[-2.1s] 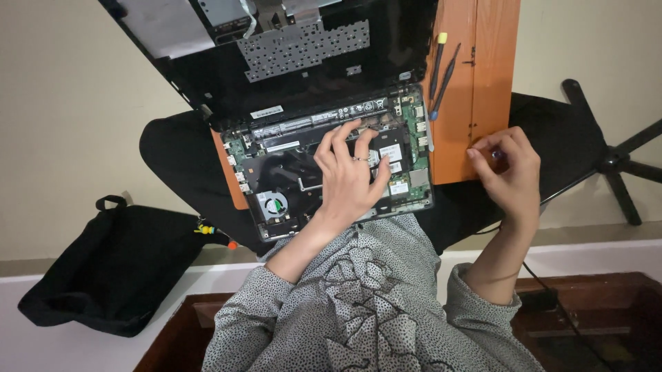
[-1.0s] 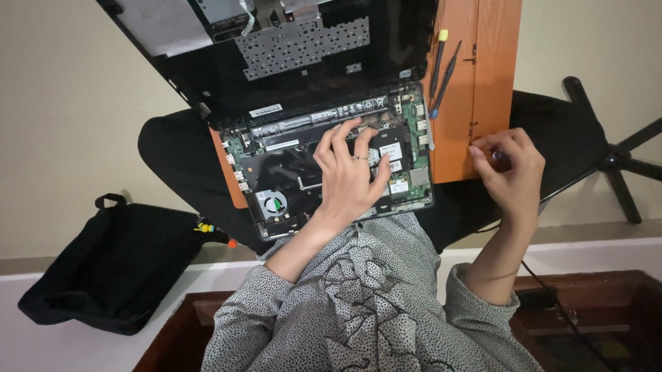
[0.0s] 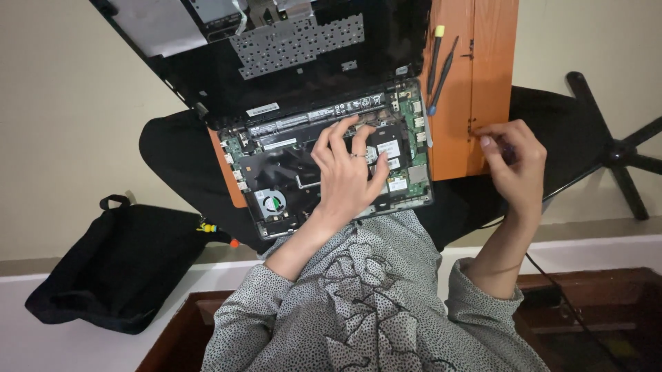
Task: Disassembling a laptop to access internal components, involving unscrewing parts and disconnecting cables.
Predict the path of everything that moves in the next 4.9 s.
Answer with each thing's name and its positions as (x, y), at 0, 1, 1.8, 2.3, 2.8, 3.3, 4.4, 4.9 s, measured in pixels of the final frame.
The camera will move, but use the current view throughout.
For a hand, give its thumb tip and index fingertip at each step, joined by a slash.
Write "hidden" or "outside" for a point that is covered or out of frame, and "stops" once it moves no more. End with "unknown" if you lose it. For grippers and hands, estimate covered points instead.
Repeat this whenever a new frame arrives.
clear purple-handled screwdriver: (508, 151) (507, 151) (517, 147) (512, 148) (502, 139) (496, 133) (427, 146) (398, 140)
left hand: (383, 154)/(370, 132) (383, 153)/(369, 131) (385, 151)/(370, 131) (386, 151)/(373, 131) (386, 154)/(374, 131) (355, 151)/(364, 132) (362, 158)/(366, 134) (359, 158)/(364, 134)
right hand: (486, 138)/(479, 134) (489, 138)/(481, 139) (492, 136)/(489, 133) (485, 139)/(486, 135) (482, 131)/(486, 123) (475, 124)/(478, 120) (407, 138)/(403, 133) (386, 127)/(379, 126)

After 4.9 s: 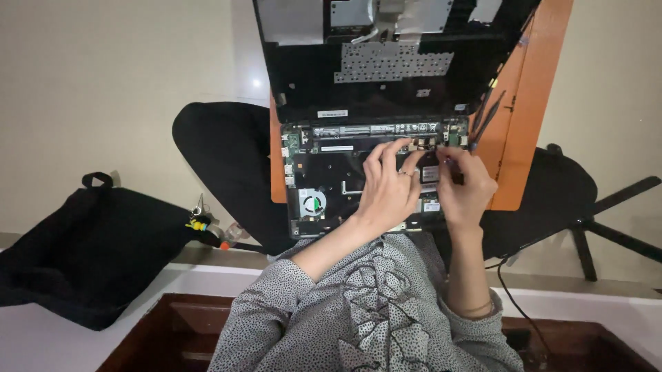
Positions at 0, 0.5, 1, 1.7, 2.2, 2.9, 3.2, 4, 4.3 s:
clear purple-handled screwdriver: (453, 165) (501, 191) (495, 184) (475, 161) (474, 147) (479, 145) (480, 140) (485, 137) (596, 71)
right hand: (443, 153)/(439, 150) (507, 168)/(510, 157) (460, 164)/(474, 155) (447, 155)/(444, 149) (446, 143)/(445, 126) (440, 150)/(463, 126) (441, 145)/(459, 128) (454, 138)/(479, 120) (575, 82)/(577, 82)

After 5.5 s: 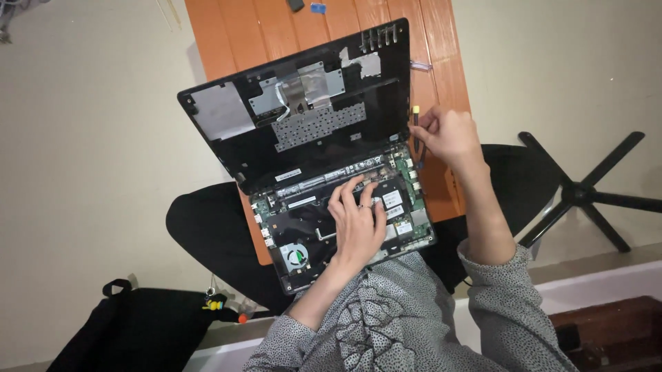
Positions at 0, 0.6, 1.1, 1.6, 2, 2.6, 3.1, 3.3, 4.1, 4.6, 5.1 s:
black screwdriver with yellow cap: (416, 128) (477, 135) (448, 154) (424, 175) (414, 181) (415, 179) (412, 179) stops
right hand: (411, 133)/(421, 130) (481, 126)/(471, 127) (441, 154)/(449, 145) (411, 175)/(416, 173) (403, 181)/(405, 176) (404, 181)/(405, 176) (401, 182)/(403, 176) (400, 182)/(402, 177) (397, 182)/(401, 179) (399, 176)/(405, 175) (394, 178)/(402, 177)

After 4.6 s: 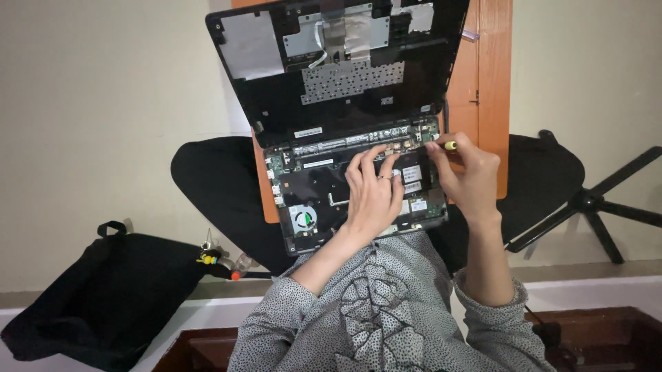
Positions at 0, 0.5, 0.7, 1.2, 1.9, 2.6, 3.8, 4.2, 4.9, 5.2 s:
black screwdriver with yellow cap: (442, 146) (440, 148) (437, 150) (479, 136) hidden hidden hidden hidden hidden hidden
black screwdriver with blue cap: (446, 118) (446, 118) (446, 118) (446, 118) (446, 118) (450, 123) (448, 139) (439, 141) (434, 147) (434, 149)
right hand: (429, 146)/(435, 147) (423, 148)/(431, 148) (421, 146)/(429, 150) (473, 123)/(479, 138) (465, 80)/(473, 83) (453, 138)/(459, 138) (441, 137)/(441, 133) (427, 140)/(430, 142) (419, 144)/(423, 144) (416, 143)/(423, 144)

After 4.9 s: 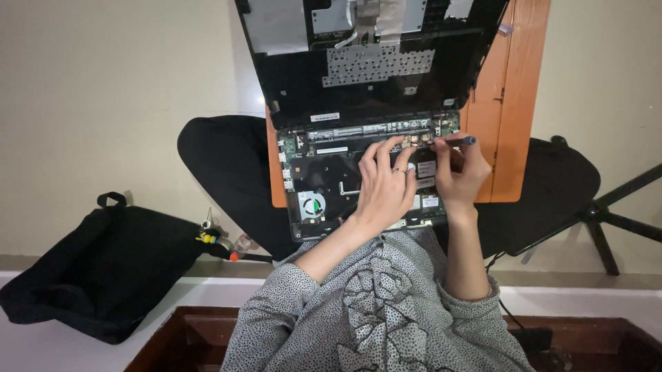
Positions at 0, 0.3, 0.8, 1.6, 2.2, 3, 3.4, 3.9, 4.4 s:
left hand: (409, 172)/(413, 149) (409, 172)/(413, 150) (410, 172)/(413, 150) (411, 169)/(417, 150) (410, 178)/(423, 173) (429, 146)/(427, 142) (424, 142)/(428, 141) (427, 147)/(430, 143) (431, 155)/(435, 136)

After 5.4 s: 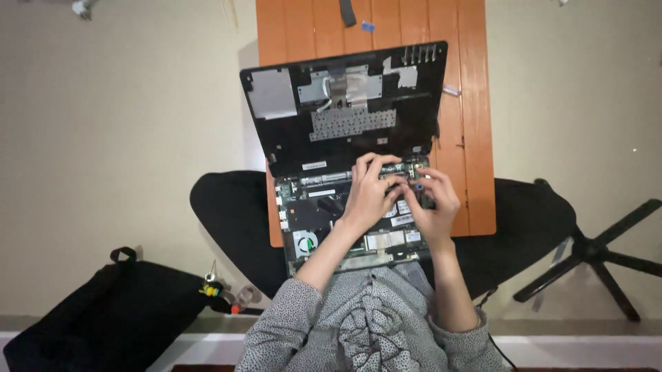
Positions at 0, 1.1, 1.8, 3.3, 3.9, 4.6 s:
left hand: (402, 190)/(402, 184) (401, 192)/(402, 191) (403, 195)/(408, 186) (401, 190)/(402, 186) (402, 191)/(403, 187) (388, 190)/(399, 183)

